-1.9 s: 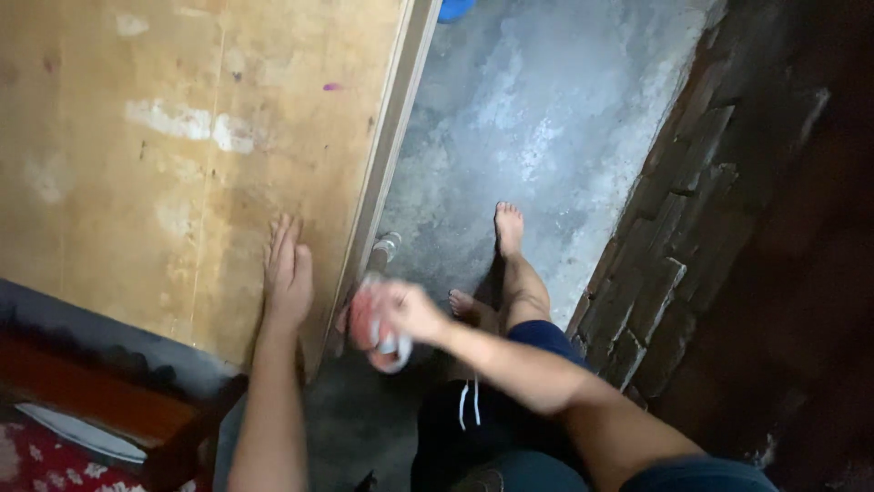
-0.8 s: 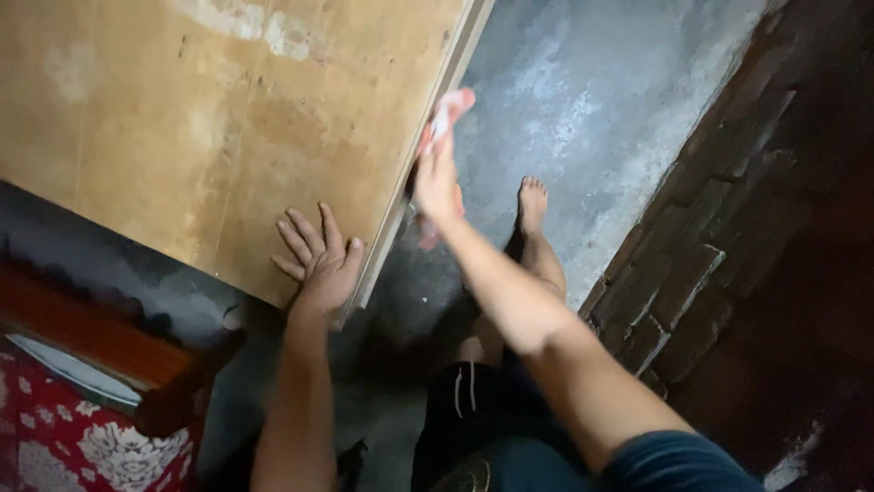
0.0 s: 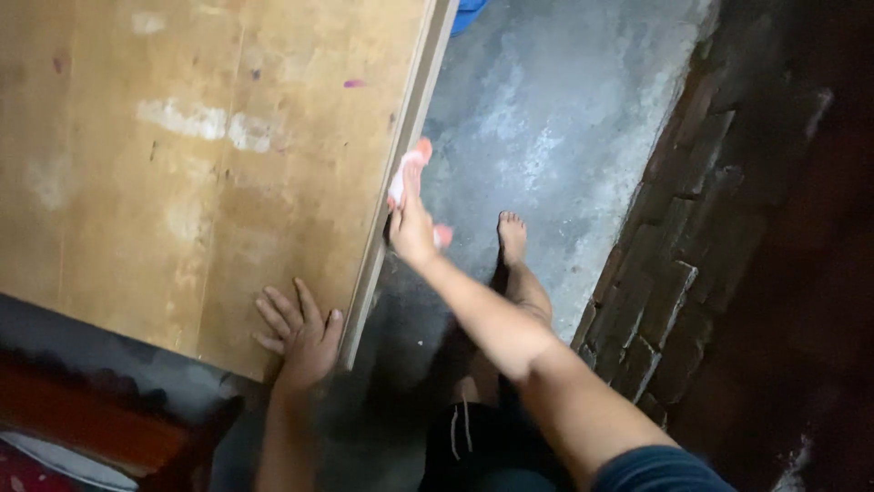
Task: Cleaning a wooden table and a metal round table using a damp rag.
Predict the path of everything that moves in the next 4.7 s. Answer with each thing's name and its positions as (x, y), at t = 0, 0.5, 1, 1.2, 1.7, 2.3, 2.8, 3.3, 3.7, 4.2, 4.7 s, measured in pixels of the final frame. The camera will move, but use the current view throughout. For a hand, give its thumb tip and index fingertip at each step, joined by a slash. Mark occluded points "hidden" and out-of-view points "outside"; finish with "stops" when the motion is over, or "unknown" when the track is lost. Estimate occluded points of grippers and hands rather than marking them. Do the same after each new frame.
orange and white striped rag: (412, 182) (374, 247) (409, 167) (421, 168) (429, 195) (440, 193) (461, 41) outside (436, 125) (439, 134) (445, 272)
left hand: (339, 313)/(295, 282) (333, 322)/(279, 292) (379, 247)/(337, 202) (375, 256)/(331, 215) (379, 255)/(339, 215) (387, 252)/(344, 210) (387, 253)/(346, 218) (398, 261)/(353, 224) (392, 254)/(346, 217) (383, 257)/(340, 218) (336, 249)/(323, 219)
right hand: (398, 205)/(414, 165) (363, 271)/(368, 233) (398, 201)/(411, 159) (399, 188)/(407, 155) (430, 131)/(445, 87) (429, 140)/(436, 100) (462, 71)/(452, 62) outside (421, 137)/(420, 122) (406, 167)/(410, 148) (480, 235)/(440, 230)

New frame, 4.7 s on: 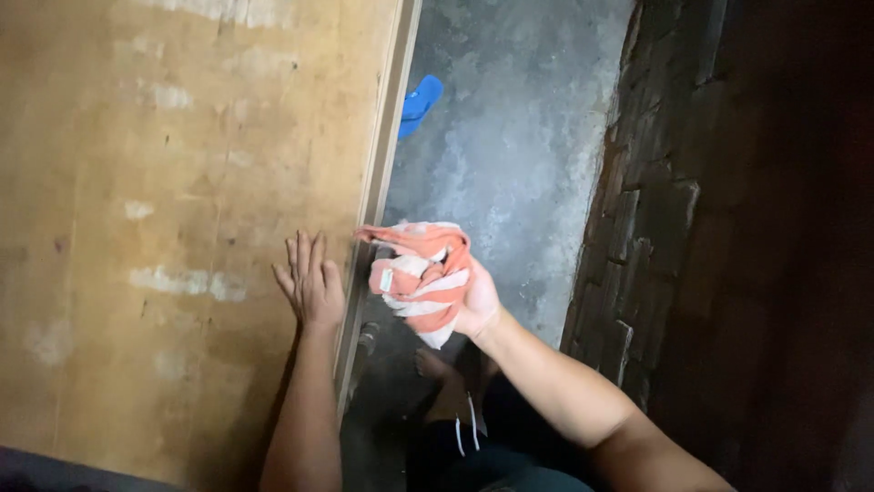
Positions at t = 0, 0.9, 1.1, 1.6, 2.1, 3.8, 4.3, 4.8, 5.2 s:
orange and white striped rag: (423, 276) (426, 340) (402, 340) (377, 310) (372, 303) (372, 186) (383, 142) (368, 151) (346, 200)
left hand: (327, 259)/(315, 232) (380, 355)/(381, 343) (371, 345)/(377, 335) (354, 338)/(315, 317) (359, 340)/(322, 314) (335, 373)/(299, 352) (349, 298)/(298, 287) (353, 296)/(301, 291) (365, 287)/(309, 281)
right hand: (453, 242)/(417, 239) (457, 284)/(418, 297) (433, 329)/(415, 322) (376, 317)/(369, 302) (369, 299)/(380, 276) (375, 192)/(379, 170) (375, 205)/(352, 172) (390, 208)/(350, 175) (375, 255)/(337, 224)

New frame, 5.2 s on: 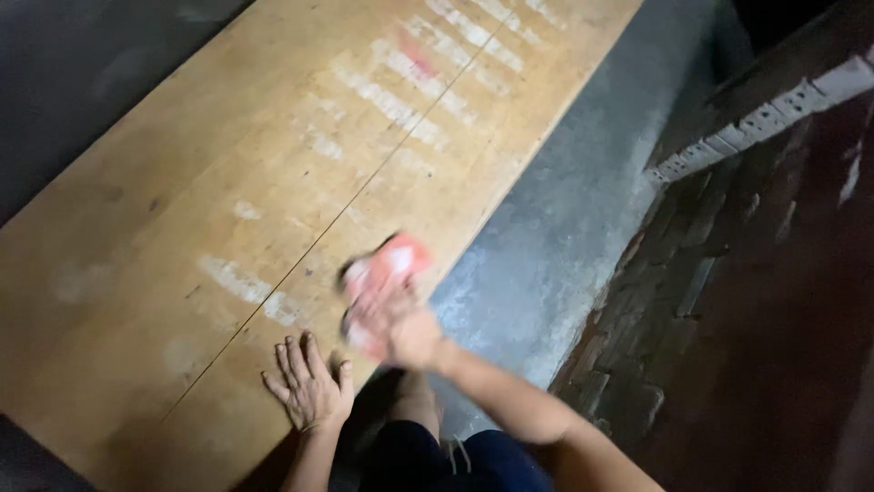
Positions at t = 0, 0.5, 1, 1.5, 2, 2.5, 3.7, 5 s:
orange and white striped rag: (381, 287) (474, 165) (495, 135) (424, 188) (440, 134) (436, 112) (450, 109) (477, 90)
left hand: (348, 364)/(306, 335) (362, 297)/(339, 279) (386, 214)/(360, 190) (386, 206)/(348, 174) (376, 146)/(356, 115) (462, 144)/(448, 105) (465, 143)/(464, 114) (492, 135)/(495, 112)
right hand: (377, 341)/(365, 301) (448, 196)/(461, 157) (454, 158)/(471, 121) (433, 183)/(417, 174) (517, 150)/(506, 157) (474, 145)/(490, 119) (469, 155)/(483, 128) (496, 138)/(513, 116)

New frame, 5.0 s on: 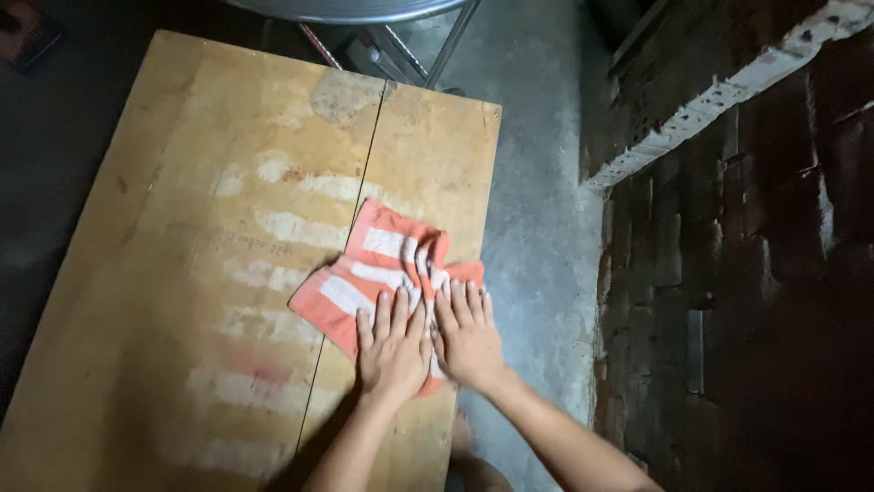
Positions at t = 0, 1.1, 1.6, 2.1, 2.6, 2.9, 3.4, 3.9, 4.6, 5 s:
orange and white striped rag: (386, 283) (300, 385) (239, 413) (79, 426) (266, 232) (248, 252) (106, 437) (307, 448) outside outside
left hand: (427, 332)/(419, 296) (337, 429)/(305, 391) (320, 423)/(281, 377) (115, 390)/(64, 386) (302, 252)/(283, 218) (279, 268)/(262, 239) (139, 411)/(99, 405) (345, 483)/(321, 434) outside outside
right hand: (435, 328)/(443, 290) (355, 455)/(348, 410) (340, 401)/(337, 373) (349, 398)/(359, 359) (346, 403)/(356, 361) (349, 401)/(358, 361) (352, 396)/(365, 356) (360, 388)/(372, 350) (369, 384)/(382, 346) outside

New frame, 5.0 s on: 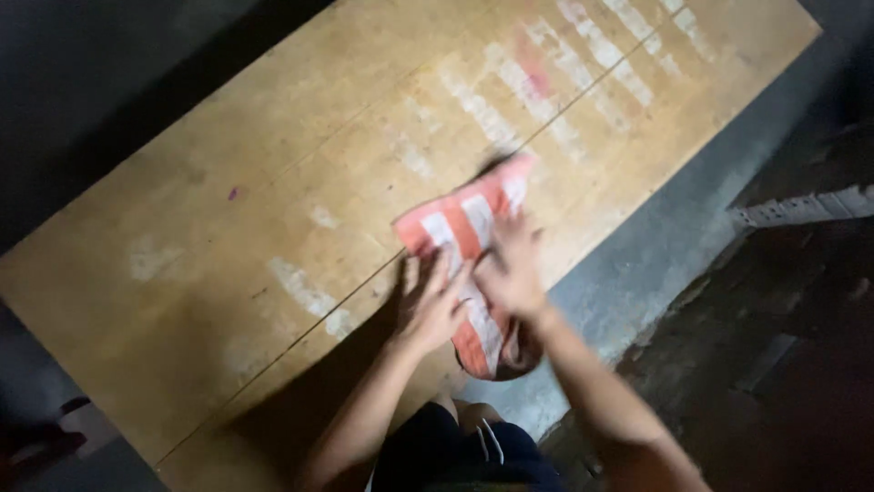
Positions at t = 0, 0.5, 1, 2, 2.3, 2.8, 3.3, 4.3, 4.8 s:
orange and white striped rag: (474, 260) (513, 267) (352, 345) (342, 370) (428, 324) (296, 345) (226, 385) (147, 286) (344, 267)
left hand: (465, 301)/(455, 262) (310, 342)/(264, 317) (302, 342)/(275, 318) (309, 349)/(285, 326) (311, 360)/(281, 336) (282, 398)/(279, 387) (238, 436)/(208, 409) (194, 283)/(136, 260) (347, 271)/(359, 236)
right hand: (480, 267)/(495, 224) (485, 262)/(497, 235) (333, 363)/(318, 331) (344, 385)/(333, 365) (408, 283)/(413, 267) (299, 315)/(295, 312) (333, 378)/(340, 363) (382, 322)/(401, 291) (382, 319)/(395, 292)

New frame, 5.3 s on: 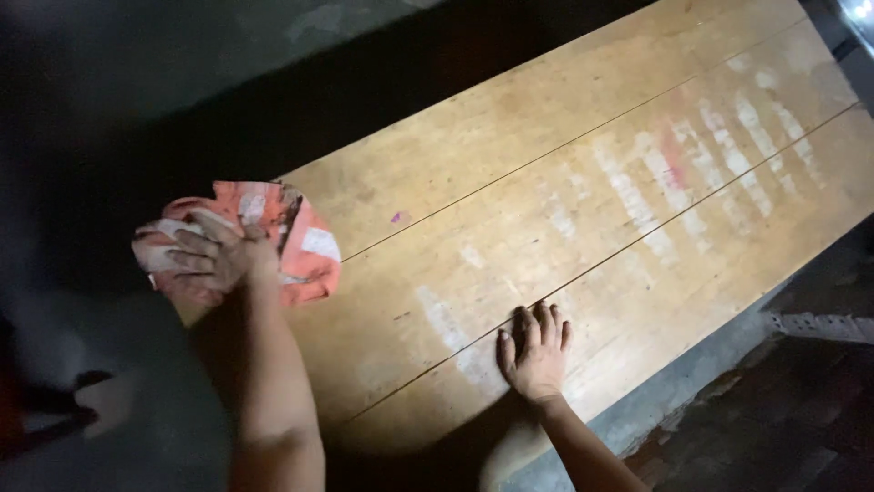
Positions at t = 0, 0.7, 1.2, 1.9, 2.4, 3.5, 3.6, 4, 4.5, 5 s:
orange and white striped rag: (243, 243) (475, 310) (360, 306) (576, 306) (532, 357) (594, 285) (638, 268) (567, 326) (678, 244) (512, 338)
left hand: (352, 221)/(317, 186) (492, 346)/(484, 319) (397, 313)/(365, 281) (463, 356)/(441, 325) (469, 341)/(443, 306) (470, 336)/(440, 308) (472, 334)/(440, 305) (482, 334)/(452, 303) (485, 336)/(449, 307) (476, 338)/(450, 312)
right hand: (504, 336)/(524, 309) (515, 342)/(522, 321) (522, 336)/(527, 314) (571, 311)/(589, 280) (535, 370)/(542, 345) (595, 305)/(596, 306) (634, 282)/(636, 281) (567, 337)/(566, 328) (667, 254)/(691, 234) (529, 350)/(525, 328)

